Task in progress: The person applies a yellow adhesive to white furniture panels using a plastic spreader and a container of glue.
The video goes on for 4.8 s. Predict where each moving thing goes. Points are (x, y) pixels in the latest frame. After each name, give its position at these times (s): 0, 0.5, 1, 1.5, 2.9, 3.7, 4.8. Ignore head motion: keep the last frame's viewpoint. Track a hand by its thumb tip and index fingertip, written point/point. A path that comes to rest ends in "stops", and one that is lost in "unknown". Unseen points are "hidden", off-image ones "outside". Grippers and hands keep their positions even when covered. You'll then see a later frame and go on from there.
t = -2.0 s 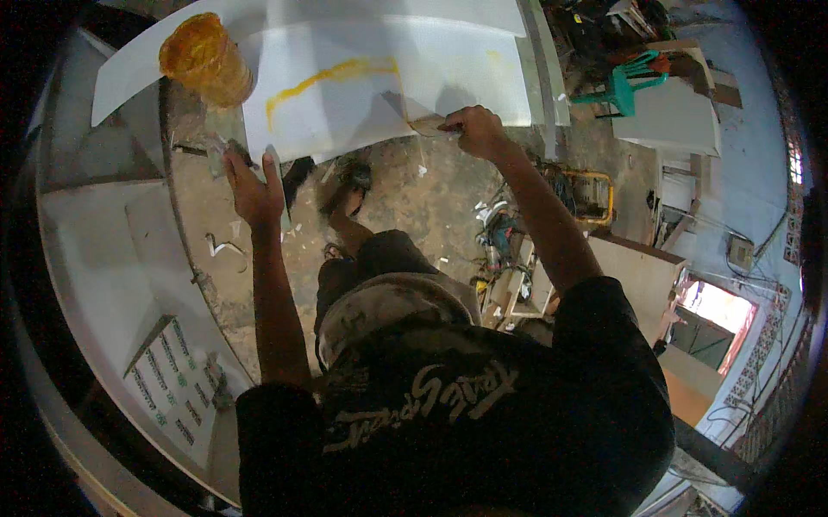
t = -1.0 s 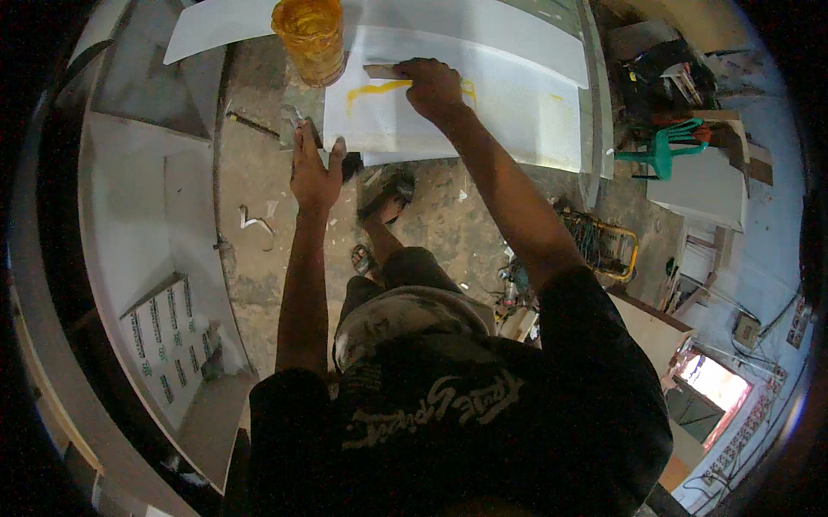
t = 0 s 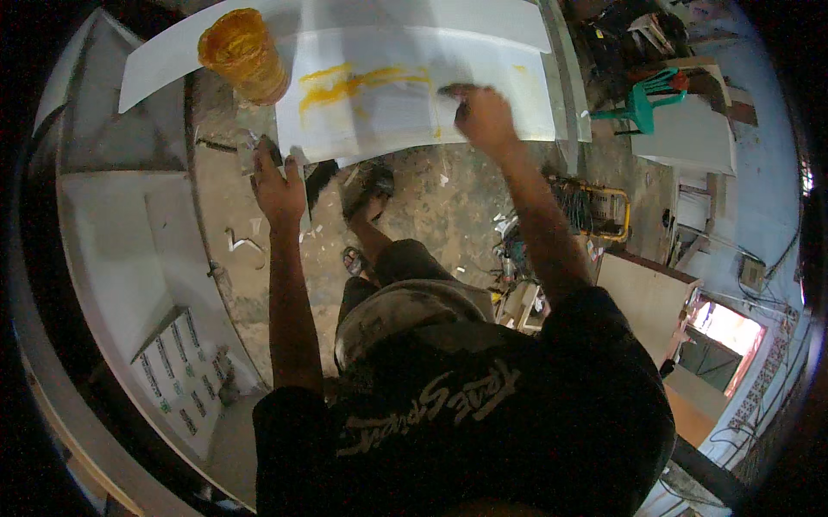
yellow glue-coated plastic container: (243, 57) (243, 57) (243, 57) (243, 57) (243, 57) (248, 46) (225, 64)
white glue-smeared plastic spreader: (454, 93) (417, 56) (442, 217) (436, 99) (333, 80) (293, 11) (356, 56)
left hand: (291, 160)/(264, 142) (294, 157)/(264, 141) (296, 152)/(259, 139) (296, 155)/(260, 139) (296, 157)/(260, 141) (285, 66)/(240, 27) (267, 75)/(207, 49)
right hand: (458, 110)/(442, 91) (444, 66)/(430, 58) (461, 212)/(450, 205) (456, 116)/(448, 100) (367, 82)/(346, 77) (302, 30)/(295, 16) (383, 69)/(368, 52)

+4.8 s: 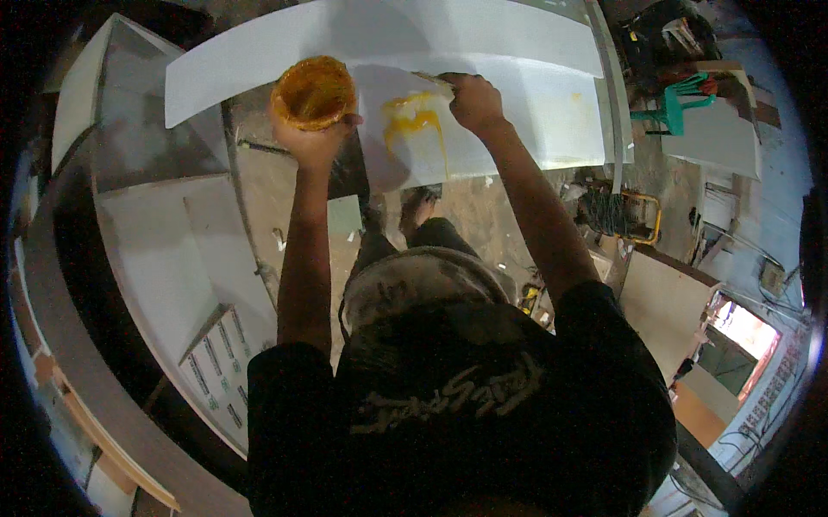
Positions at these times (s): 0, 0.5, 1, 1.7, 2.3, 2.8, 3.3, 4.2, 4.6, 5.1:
yellow glue-coated plastic container: (314, 94) (317, 98) (319, 90) (247, 120) (277, 149) (350, 167) (273, 192) (224, 186) (251, 193) (261, 209)
white glue-smeared plastic spreader: (433, 83) (413, 104) (421, 188) (362, 108) (433, 160) (386, 190) (401, 210) (360, 156) (327, 194) (290, 258)
left hand: (364, 111)/(291, 76) (357, 128)/(320, 110) (355, 122)/(320, 104) (300, 132)/(243, 117) (313, 179)/(267, 140) (358, 206)/(315, 162) (322, 216)/(250, 181) (288, 195)/(234, 176) (281, 215)/(220, 190) (295, 229)/(222, 212)
right hand: (461, 99)/(445, 79) (453, 120)/(429, 114) (448, 204)/(432, 192) (398, 116)/(383, 105) (439, 179)/(443, 157) (409, 208)/(402, 184) (425, 225)/(408, 203) (375, 162)/(382, 116) (350, 217)/(342, 168) (327, 280)/(269, 265)

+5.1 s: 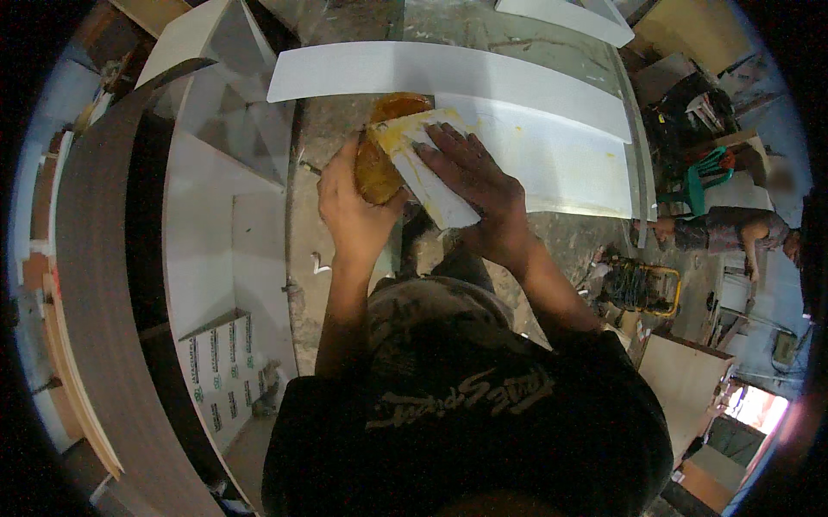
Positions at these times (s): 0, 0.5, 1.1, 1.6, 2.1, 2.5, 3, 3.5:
yellow glue-coated plastic container: (383, 153) (399, 140) (365, 141) (410, 130) (342, 136) (382, 127) (396, 132) (344, 137)
white glue-smeared plastic spreader: (424, 164) (447, 184) (465, 187) (517, 182) (584, 193) (562, 154) (550, 157) (449, 161)
left hand: (398, 185)/(356, 138) (418, 178)/(368, 140) (405, 151)/(380, 113) (439, 168)/(377, 127) (402, 169)/(324, 140) (421, 148)/(371, 125) (435, 144)/(387, 123) (384, 138)/(324, 134)
right hand: (436, 205)/(418, 151) (446, 223)/(441, 162) (465, 229)/(487, 164) (515, 225)/(526, 172) (585, 201)/(588, 184) (567, 152)/(572, 143) (547, 153)/(553, 150) (467, 149)/(467, 138)

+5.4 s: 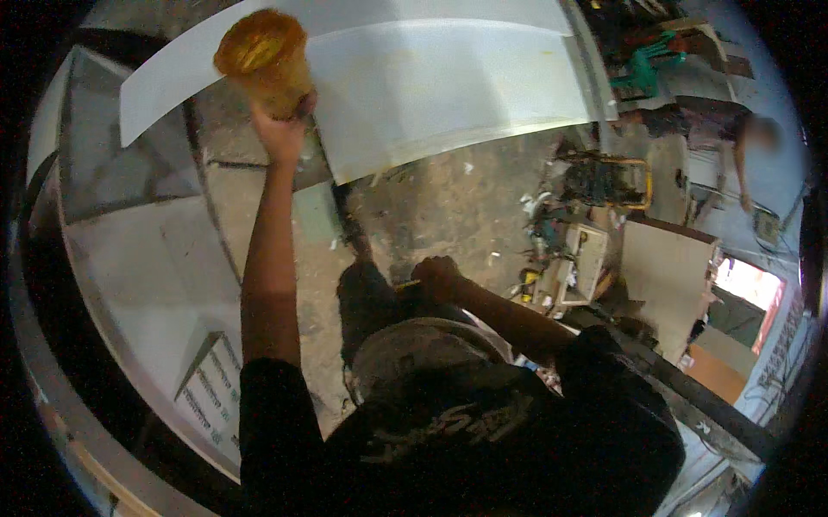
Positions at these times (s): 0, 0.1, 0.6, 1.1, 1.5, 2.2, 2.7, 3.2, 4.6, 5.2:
yellow glue-coated plastic container: (267, 63) (270, 59) (257, 72) (227, 97) (229, 91) (222, 93) (241, 82) (266, 52) hidden hidden
white glue-smeared plastic spreader: (406, 284) (465, 191) (436, 165) (528, 46) (572, 82) hidden hidden (390, 37) (548, 398) (530, 439)
left hand: (312, 96)/(276, 80) (316, 87)/(279, 75) (310, 85)/(273, 74) (277, 104)/(247, 100) (271, 99)/(245, 97) (268, 99)/(246, 97) (287, 92)/(255, 89) (308, 77)/(278, 69) (574, 373)/(579, 359) (557, 423)/(563, 420)
right hand: (420, 277)/(414, 269) (487, 202)/(463, 190) (474, 176)/(459, 171) (554, 55)/(545, 51) (599, 96)/(586, 83) (592, 178)/(576, 164) (531, 159)/(519, 157) (423, 38)/(406, 31) (552, 402)/(548, 396) (531, 442)/(527, 439)

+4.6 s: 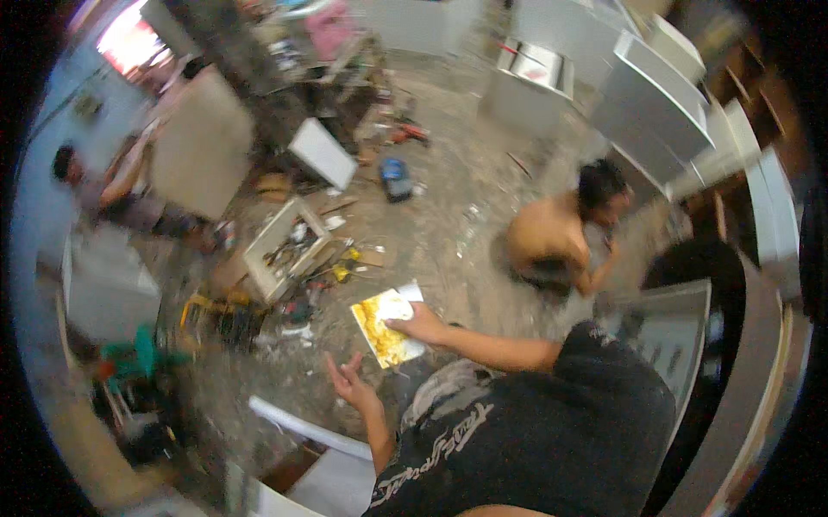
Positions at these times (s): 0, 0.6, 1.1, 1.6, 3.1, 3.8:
white glue-smeared plastic spreader: (388, 324) (446, 212) (488, 84) (461, 21) (338, 8) (403, 20)
left hand: (343, 364)/(329, 353) (397, 187)/(387, 171) (429, 102)/(418, 98) (435, 33)/(422, 31) (346, 3)/(342, 10) (407, 13)/(412, 17)
right hand: (386, 322)/(386, 313) (449, 206)/(451, 206) (493, 79)/(493, 81) (463, 16)/(464, 18) (339, 3)/(338, 6) (263, 8)/(260, 9)

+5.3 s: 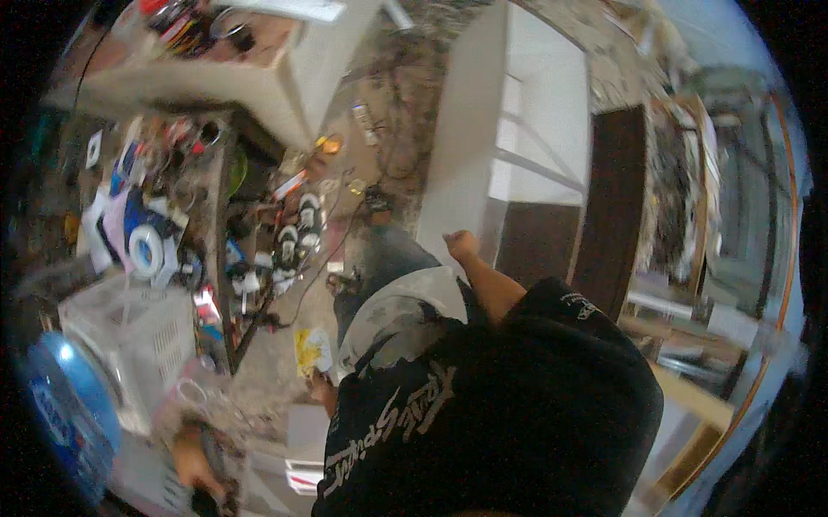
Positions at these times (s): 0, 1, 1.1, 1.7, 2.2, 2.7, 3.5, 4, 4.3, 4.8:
white glue-smeared plastic spreader: (313, 352) (333, 195) (366, 171) (459, 187) (477, 312) (439, 416) (450, 386) (487, 397) (529, 392) (584, 354)
left hand: (317, 367)/(313, 371) (341, 198)/(330, 190) (365, 174)/(357, 165) (468, 179)/(472, 167) (484, 303)/(495, 296) (447, 411)/(460, 408) (442, 385)/(449, 371) (481, 400)/(486, 383) (524, 399)/(527, 381) (583, 358)/(583, 343)
right hand: (442, 238)/(454, 240) (485, 291)/(484, 295) (492, 301)/(487, 304) (308, 326)/(304, 328) (311, 381)/(303, 375) (302, 410)/(296, 404) (424, 455)/(418, 455) (463, 439)/(454, 439) (478, 412)/(469, 411) (546, 406)/(546, 405)

